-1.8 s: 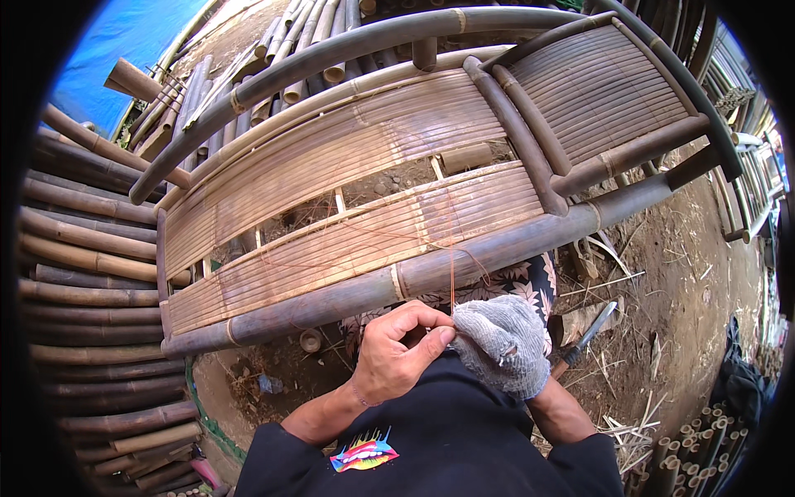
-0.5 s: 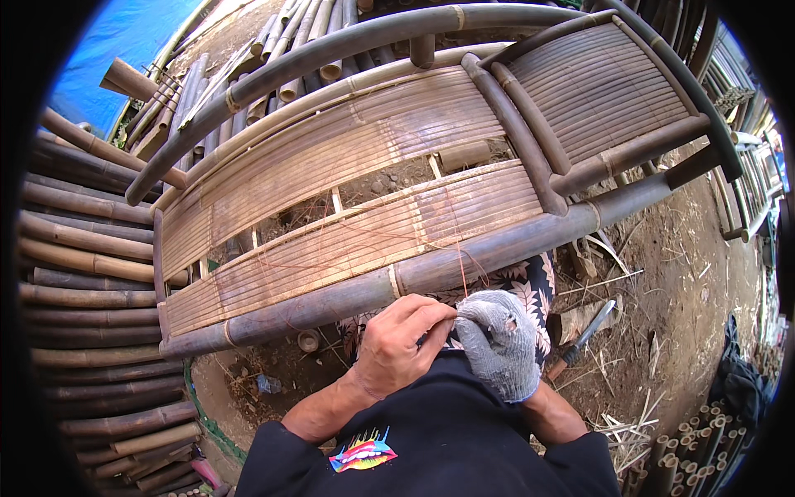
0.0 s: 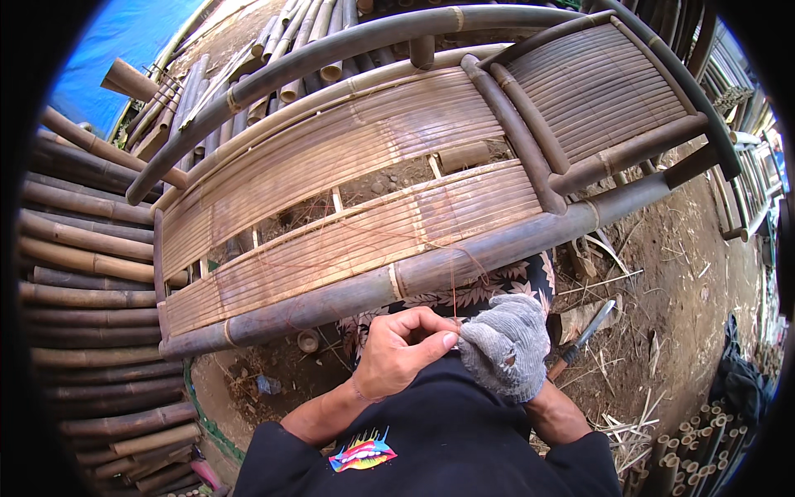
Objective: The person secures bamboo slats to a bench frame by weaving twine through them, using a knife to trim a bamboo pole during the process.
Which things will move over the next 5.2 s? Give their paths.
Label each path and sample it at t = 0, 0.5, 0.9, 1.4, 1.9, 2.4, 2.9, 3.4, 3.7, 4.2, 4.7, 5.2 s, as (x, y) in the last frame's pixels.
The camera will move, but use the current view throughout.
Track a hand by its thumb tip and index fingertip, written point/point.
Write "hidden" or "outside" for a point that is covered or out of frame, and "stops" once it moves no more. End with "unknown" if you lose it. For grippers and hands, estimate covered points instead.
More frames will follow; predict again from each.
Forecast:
reddish-brown twine strand: (455, 308) (539, 369) (538, 306) (582, 202) (581, 145) (453, 179) (444, 184) (433, 171) (433, 169) (438, 170) (556, 224) (559, 209)
left hand: (454, 337)/(455, 335) (482, 387)/(483, 379) (467, 276)/(462, 235) (448, 188)/(430, 191) (483, 168)/(476, 179) (418, 173)/(418, 182) (441, 191)/(430, 194) (430, 168)/(435, 174) (432, 163)/(439, 167) (429, 172)/(435, 179) (440, 184)/(433, 197) (438, 194)/(430, 202)
right hand: (467, 341)/(468, 332) (701, 312)/(689, 274) (731, 340)/(729, 333) (735, 193)/(742, 166) unknown

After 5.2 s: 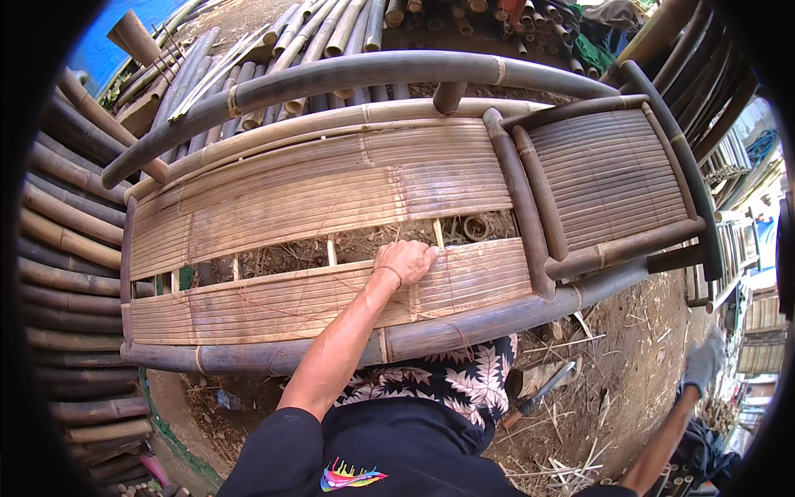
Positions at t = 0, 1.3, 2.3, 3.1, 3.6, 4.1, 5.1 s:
reddish-brown twine strand: (547, 288) (446, 289) (490, 277) stops
reddish-brown twine strand: hidden (353, 283) (333, 224) (404, 298) (363, 298) (388, 340) (380, 439)
left hand: (433, 252)/(422, 255) (435, 246)/(428, 255) (486, 18)/(492, 59) (406, 351)/(395, 306) (150, 306)/(158, 308) (380, 340)/(388, 354) (404, 347)/(412, 345)
right hand: (699, 345)/(716, 326) (472, 304)/(479, 304) (343, 216)/(344, 178) (406, 323)/(400, 314) (585, 303)/(581, 305) (399, 421)/(396, 418) (428, 463)/(423, 454)

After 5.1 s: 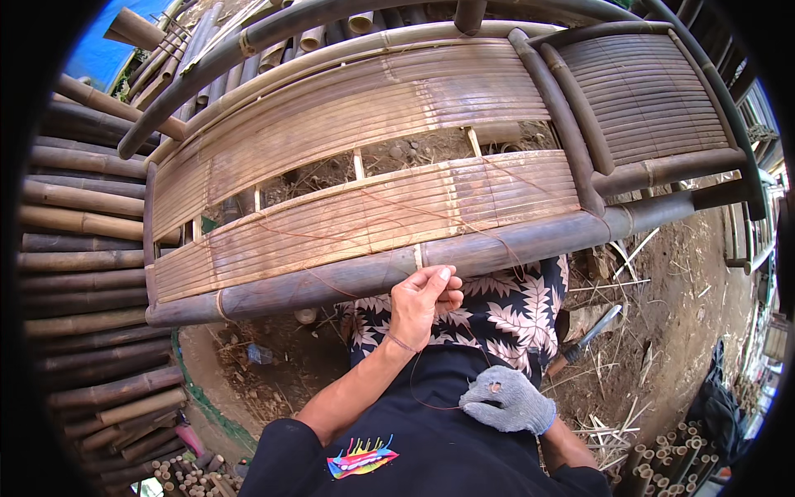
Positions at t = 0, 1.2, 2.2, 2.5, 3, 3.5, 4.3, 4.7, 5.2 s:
reddish-brown twine strand: (416, 385) (455, 320) (395, 304) (410, 321) (409, 349) (395, 316) (415, 335) (421, 337) (417, 315)
left hand: (443, 270)/(452, 270) (464, 296)/(468, 292) (369, 322)/(371, 320) (397, 357)/(394, 350) (409, 403)/(413, 392) (383, 385)/(377, 374) (412, 394)/(414, 386) (401, 398)/(410, 387) (416, 364)/(414, 357)
right hand: (470, 412)/(465, 401) (459, 327)/(456, 324) (432, 337)/(409, 311) (418, 352)/(407, 337) (421, 408)/(421, 395) (393, 380)/(388, 366) (422, 397)/(418, 378) (431, 392)/(436, 394) (422, 362)/(424, 343)

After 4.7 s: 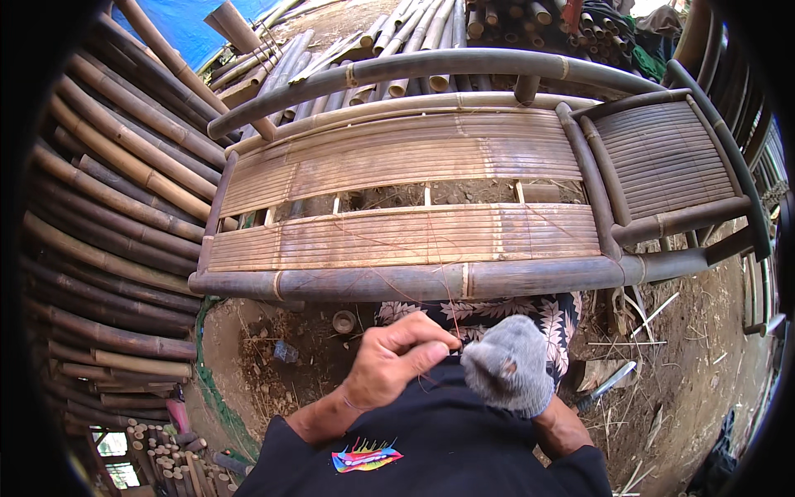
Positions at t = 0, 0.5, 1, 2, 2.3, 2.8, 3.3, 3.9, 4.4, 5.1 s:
reddish-brown twine strand: (457, 333) (457, 318) (460, 327) (530, 361) (536, 283) (501, 238) (451, 217) (480, 166) (441, 210) (493, 245)
left hand: (442, 352)/(451, 344) (456, 334)/(456, 329) (455, 341)/(457, 334) (512, 352)/(509, 340) (403, 251)/(389, 236) (274, 223)/(271, 221) (438, 224)/(434, 213) (432, 204)/(427, 208) (431, 217)/(428, 219) (429, 201)/(425, 207)
right hand: (464, 361)/(469, 358) (460, 338)/(464, 322) (471, 340)/(473, 326) (599, 320)/(595, 303) (726, 253)/(721, 255) (667, 240)/(668, 214) (459, 233)/(466, 229) (482, 119)/(490, 118) (449, 216)/(451, 216) (656, 339)/(638, 341)

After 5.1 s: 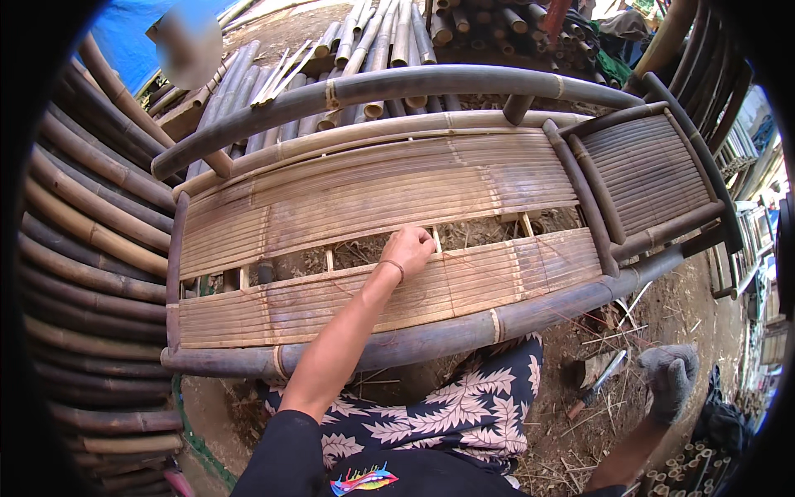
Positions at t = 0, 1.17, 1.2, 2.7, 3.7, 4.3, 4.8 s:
reddish-brown twine strand: (522, 292) (454, 295) (454, 294) (450, 284) (395, 302) stops
reddish-brown twine strand: (361, 292) (361, 292) (361, 292) (361, 292) (350, 248) (371, 328) (355, 356)
left hand: (434, 242)/(426, 248) (444, 241)/(431, 251) (435, 240)/(421, 252) (431, 254)/(426, 250) (82, 258)/(89, 261) (319, 347)/(323, 340) (168, 385)/(171, 383)
right hand: (680, 361)/(663, 362) (631, 391)/(641, 382) (630, 370)/(641, 359) (517, 288)/(519, 307) (422, 267)/(412, 277) (393, 330)/(394, 330) (568, 268)/(566, 271)

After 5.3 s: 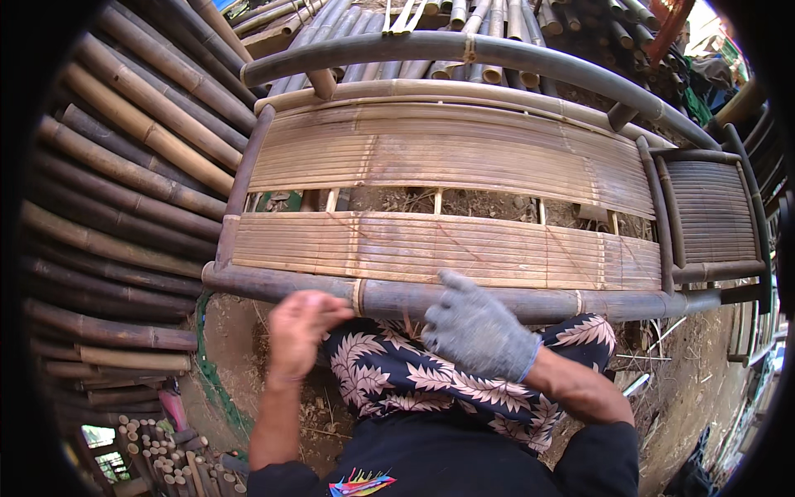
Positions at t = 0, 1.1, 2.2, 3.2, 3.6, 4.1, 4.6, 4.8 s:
reddish-brown twine strand: (404, 321) (444, 344) (440, 365) (453, 317) (440, 342) (466, 344) (442, 348) (415, 325)
left hand: (313, 294)/(329, 297) (441, 348)/(446, 349) (413, 379)/(417, 374) (380, 314)/(386, 314) (423, 346)/(421, 346) (423, 394)/(426, 391) (434, 394)/(439, 383) (399, 370)/(397, 359)
right hand: (441, 342)/(437, 338) (452, 346)/(453, 334) (471, 342)/(467, 329) (442, 389)/(449, 381) (458, 367)/(436, 330) (480, 395)/(479, 380) (449, 402)/(453, 381) (422, 362)/(425, 303)

